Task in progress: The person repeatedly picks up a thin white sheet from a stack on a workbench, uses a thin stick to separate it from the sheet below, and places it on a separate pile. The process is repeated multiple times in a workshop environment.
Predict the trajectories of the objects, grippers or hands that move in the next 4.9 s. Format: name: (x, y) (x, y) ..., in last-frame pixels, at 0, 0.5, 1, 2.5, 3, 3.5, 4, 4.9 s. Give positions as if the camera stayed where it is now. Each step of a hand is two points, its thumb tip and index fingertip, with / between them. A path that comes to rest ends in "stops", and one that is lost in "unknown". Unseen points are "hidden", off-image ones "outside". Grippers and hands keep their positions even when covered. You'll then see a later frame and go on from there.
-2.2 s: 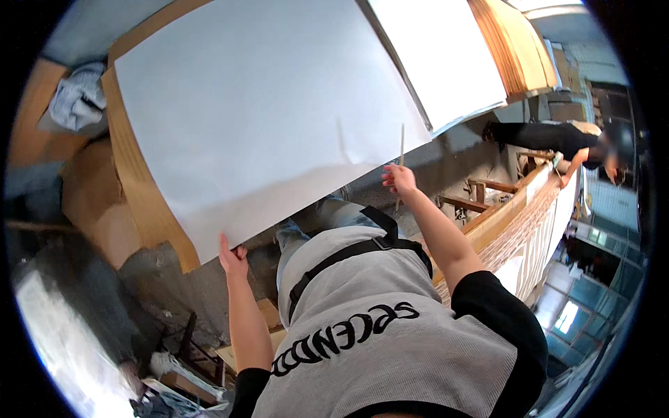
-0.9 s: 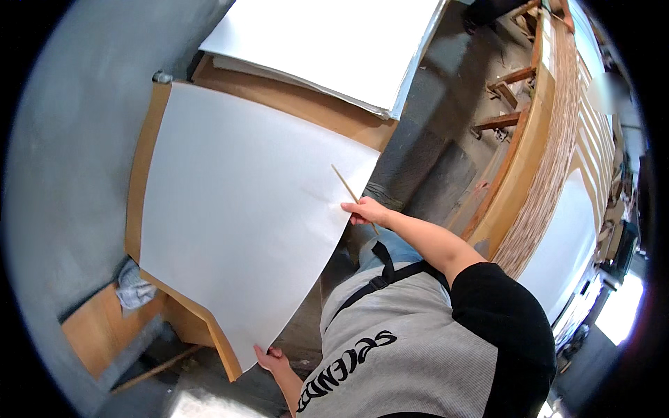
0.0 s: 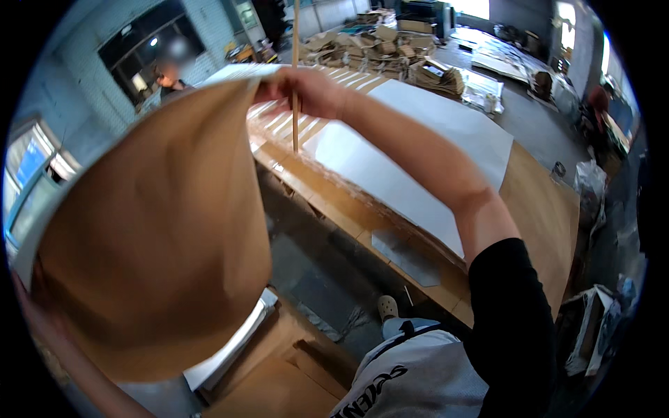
thin wooden stick: (296, 84) (442, 181) (502, 238) (474, 273) (476, 275) (468, 273) (465, 275) (468, 287)
white sheet with brown paper backing sheets: (157, 235) (319, 21) (421, 117) (400, 156) (399, 159) (400, 149) (411, 157) (427, 159)
right hand: (271, 79)/(269, 96) (568, 25)/(558, 16) (499, 222)/(497, 224) (478, 260)/(473, 260) (479, 263)/(474, 262) (474, 260)/(471, 259) (473, 262)/(472, 262) (470, 276)/(464, 276)

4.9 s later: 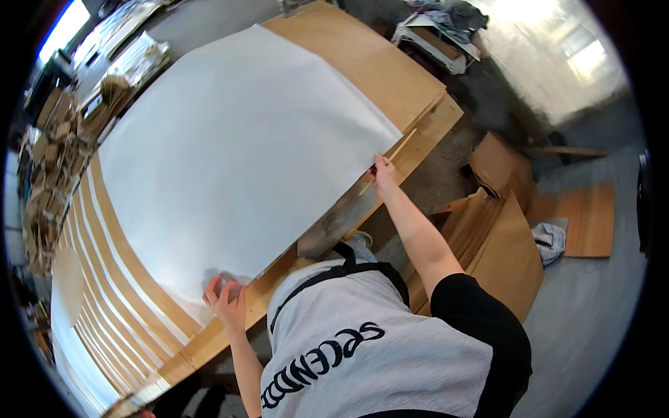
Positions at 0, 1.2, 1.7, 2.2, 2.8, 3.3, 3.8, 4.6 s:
thin wooden stick: (388, 162) (442, 196) (475, 279) (447, 295) (447, 275) (460, 284) (503, 262) (509, 249)
white sheet with brown paper backing sheets: (235, 167) (311, 113) (311, 113) hidden hidden hidden hidden hidden
bunch of brown paper sheets: (504, 261) (504, 261) (504, 261) (506, 281) (507, 280) (514, 278) (521, 273) (529, 271)
left hand: (242, 290)/(235, 287) (333, 223)/(329, 222) (472, 190)/(472, 189) (490, 214)/(486, 208) (490, 202)/(486, 199) (491, 202)/(488, 196) (499, 181)/(497, 180) (508, 202)/(507, 205)
right hand: (377, 155)/(375, 162) (446, 198)/(441, 199) (474, 277)/(470, 279) (445, 295)/(441, 297) (445, 271)/(442, 275) (462, 279)/(458, 280) (503, 260)/(504, 258) (509, 248)/(509, 246)

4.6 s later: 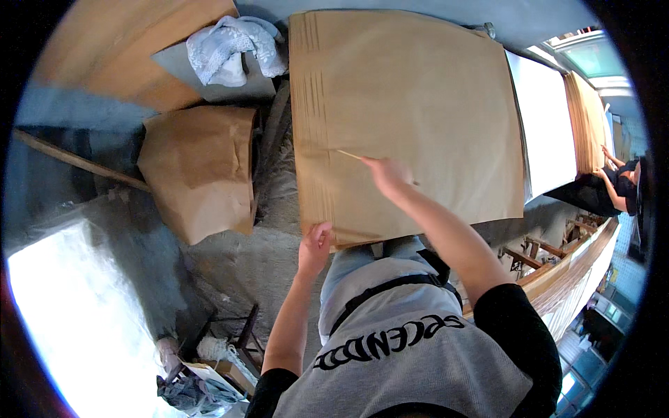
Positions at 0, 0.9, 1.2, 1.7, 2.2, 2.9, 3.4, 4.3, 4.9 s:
thin wooden stick: (374, 164) (381, 160) (370, 163) (374, 172) (436, 173) (481, 227) (485, 225) (492, 222) (485, 221)
bunch of brown paper sheets: (410, 123) (410, 124) (413, 131) (413, 138) (426, 146) (457, 144) (441, 136) (413, 138) (438, 141)
left hand: (327, 234)/(328, 228) (313, 241)/(313, 239) (308, 225)/(309, 223) (322, 194)/(318, 190) (332, 220)/(332, 214) (385, 215)/(386, 217) (384, 249)/(377, 246) (387, 219)/(390, 225) (378, 221)/(379, 225)
right hand: (377, 168)/(365, 161) (378, 161)/(366, 155) (371, 164)/(360, 159) (379, 178)/(366, 172) (439, 188)/(434, 184) (477, 216)/(473, 229) (473, 234)/(471, 228) (491, 213)/(487, 220) (476, 217)/(473, 223)

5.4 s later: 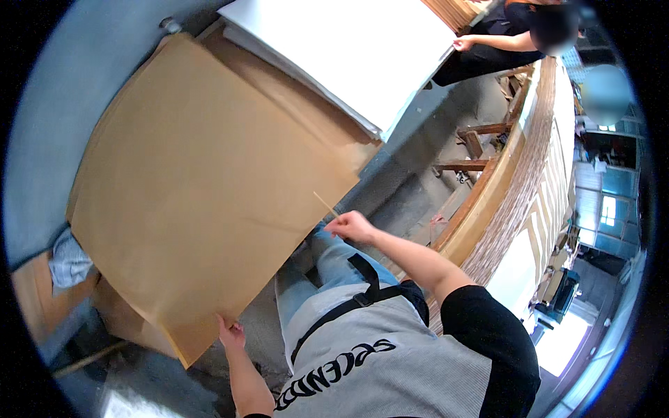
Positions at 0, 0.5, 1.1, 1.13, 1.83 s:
thin wooden stick: (336, 214) (397, 141) (400, 138) (400, 137) (395, 103)
right hand: (330, 230)/(330, 230) (381, 133)/(384, 132) (383, 133)/(388, 134) (383, 132)/(388, 132) (391, 118)/(393, 112)

